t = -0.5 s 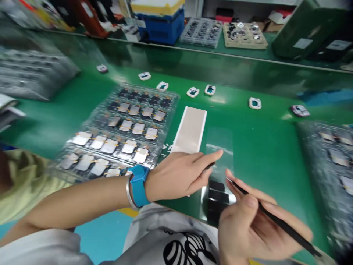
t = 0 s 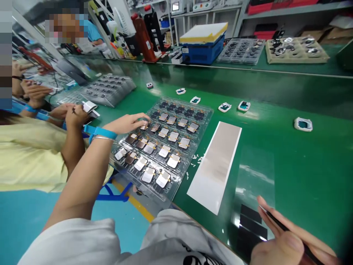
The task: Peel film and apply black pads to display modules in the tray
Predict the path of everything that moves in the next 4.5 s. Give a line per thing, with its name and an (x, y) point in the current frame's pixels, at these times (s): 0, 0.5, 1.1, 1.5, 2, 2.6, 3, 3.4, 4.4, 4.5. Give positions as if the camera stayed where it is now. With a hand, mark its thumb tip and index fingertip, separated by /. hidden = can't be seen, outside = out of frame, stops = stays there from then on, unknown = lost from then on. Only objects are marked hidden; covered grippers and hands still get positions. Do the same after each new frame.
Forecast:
black tweezers with taped handle: (298, 241) (305, 249) (316, 261) outside (344, 250) (341, 249) (352, 261) outside outside outside
silver display module: (174, 160) (174, 160) (174, 160) (176, 161) (249, 235) (250, 230) (258, 205) (244, 206) (249, 197) (249, 197)
left hand: (149, 122)/(149, 121) (156, 126)/(157, 120) (175, 163)/(179, 161) (179, 163)/(187, 163) (254, 236)/(254, 234) (251, 232)/(254, 230) (260, 202)/(250, 206) (254, 211)/(253, 210) (252, 205)/(274, 184) (252, 205)/(273, 184)

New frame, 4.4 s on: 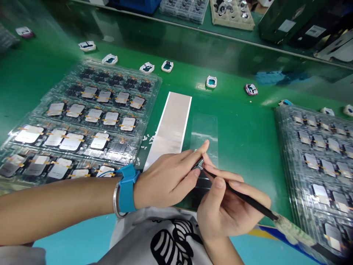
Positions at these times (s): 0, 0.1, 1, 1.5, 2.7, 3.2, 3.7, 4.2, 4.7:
black tweezers with taped handle: (259, 207) (259, 206) (254, 207) (257, 206) (246, 200) (256, 176) (255, 179) (261, 180) (288, 210)
silver display module: (197, 163) (197, 163) (197, 163) (197, 163) (118, 147) stops
silver display module: (100, 141) (100, 141) (100, 141) (100, 141) (87, 141) (199, 196) (204, 194) (204, 194) (199, 170)
left hand: (198, 170)/(215, 145) (198, 170)/(214, 145) (196, 169)/(213, 145) (199, 166)/(211, 147) (92, 144)/(94, 140) (196, 200)/(197, 198) (203, 195)/(197, 197) (205, 194)/(201, 194) (205, 171)/(208, 170)
right hand: (218, 178)/(234, 186) (217, 177)/(234, 185) (210, 177)/(225, 185) (222, 180)/(243, 189) (225, 181)/(249, 189) (223, 174)/(231, 171) (223, 178)/(230, 175) (231, 176)/(239, 176) (244, 186)/(259, 192)

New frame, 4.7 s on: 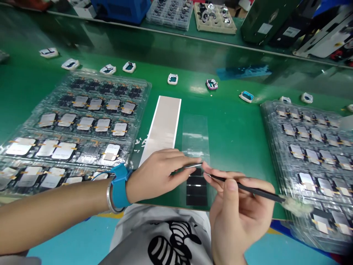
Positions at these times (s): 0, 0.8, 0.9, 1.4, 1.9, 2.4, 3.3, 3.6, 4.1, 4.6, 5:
black tweezers with taped handle: (265, 194) (245, 199) (243, 199) (241, 197) (240, 196) (239, 197) (240, 197) (239, 196) (238, 198) (239, 199) (237, 196)
silver display module: (189, 167) (187, 162) stops
left hand: (194, 167)/(197, 167) (190, 170)/(199, 141) (190, 169)/(199, 141) (190, 166)/(198, 140) (189, 167)/(198, 140) (189, 166)/(198, 140) (190, 165)/(200, 140) (189, 163)/(199, 140) (187, 165)/(198, 141) (188, 163)/(198, 144) (184, 161)/(197, 143)
right hand: (228, 178)/(241, 182) (203, 175)/(221, 181) (202, 174)/(221, 179) (202, 173)/(219, 178) (205, 172)/(219, 178) (204, 171)/(219, 178) (202, 171)/(216, 177) (201, 173)/(212, 176) (198, 173)/(210, 177) (202, 174)/(218, 180) (196, 175)/(206, 178)

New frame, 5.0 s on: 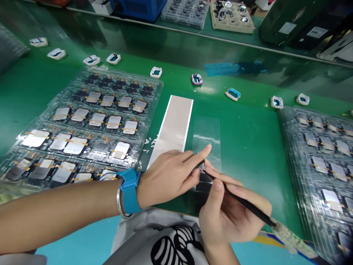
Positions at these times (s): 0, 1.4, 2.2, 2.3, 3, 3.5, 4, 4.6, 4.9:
black tweezers with taped handle: (259, 214) (236, 200) (260, 180) (258, 180) (259, 180) (279, 207) (258, 190) (270, 216) (265, 213)
silver display module: (199, 166) (101, 147) stops
silver display module: (76, 146) (11, 144) (198, 193) (200, 196) (204, 197) (198, 177) (194, 171) (190, 167) (192, 166)
left hand: (196, 167)/(210, 148) (76, 138)/(62, 139) (195, 194)/(195, 197) (196, 196)/(193, 198) (200, 197)/(194, 200) (205, 178)/(203, 179) (197, 176)/(196, 170) (195, 171)/(205, 166) (198, 171)/(208, 147)
right hand: (209, 183)/(223, 189) (207, 183)/(227, 184) (227, 177)/(236, 176) (224, 177)/(232, 175) (227, 176)/(235, 176) (241, 190)/(253, 194) (223, 177)/(234, 180) (220, 184)/(241, 193) (212, 180)/(232, 186)

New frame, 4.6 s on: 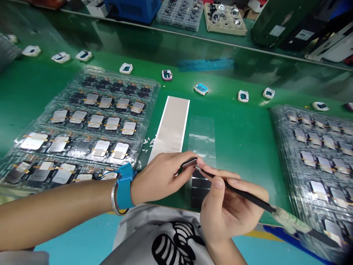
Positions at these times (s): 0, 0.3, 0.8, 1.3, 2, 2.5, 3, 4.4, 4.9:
black tweezers with taped handle: (259, 202) (255, 200) (250, 201) (249, 199) (248, 199) (247, 201) (245, 202) hidden hidden
silver display module: (188, 164) (190, 163) (191, 161) (192, 160) (192, 159) (192, 159) (192, 159) (114, 115) (78, 145)
left hand: (193, 168)/(202, 163) (196, 168)/(205, 145) (193, 166)/(203, 141) (193, 165)/(202, 141) (192, 165)/(202, 141) (191, 163)/(203, 142) (191, 165)/(203, 141) (114, 128)/(118, 125) (61, 147)/(66, 137)
right hand: (216, 178)/(234, 184) (208, 175)/(226, 179) (204, 174)/(224, 178) (207, 173)/(224, 178) (206, 174)/(224, 180) (206, 173)/(225, 180) (204, 175)/(219, 182) unknown

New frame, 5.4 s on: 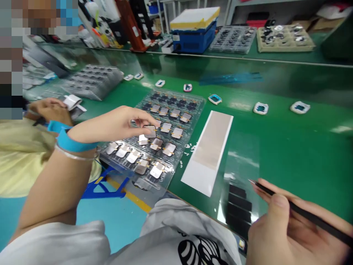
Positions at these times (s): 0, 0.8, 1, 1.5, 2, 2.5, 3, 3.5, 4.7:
black tweezers with taped handle: (306, 214) (310, 212) (309, 211) (333, 230) (343, 250) (320, 227) (316, 224) (313, 223) (310, 224)
silver display module: (149, 132) (234, 198) (234, 197) (251, 180) (241, 177) (239, 169) (239, 167) stops
left hand: (154, 135)/(157, 130) (233, 201)/(241, 205) (234, 201)/(241, 203) (242, 182)/(233, 182) (236, 180)/(258, 170) (240, 182)/(255, 156) (237, 177)/(254, 156) (237, 177)/(252, 157) (234, 175)/(249, 157)
right hand: (271, 190)/(298, 203) (264, 198)/(273, 198) (265, 197)/(273, 198) (292, 207)/(299, 212) (269, 201)/(303, 215) (262, 188)/(285, 198) (259, 186)/(279, 195) (257, 186)/(279, 195) (252, 186)/(277, 194)

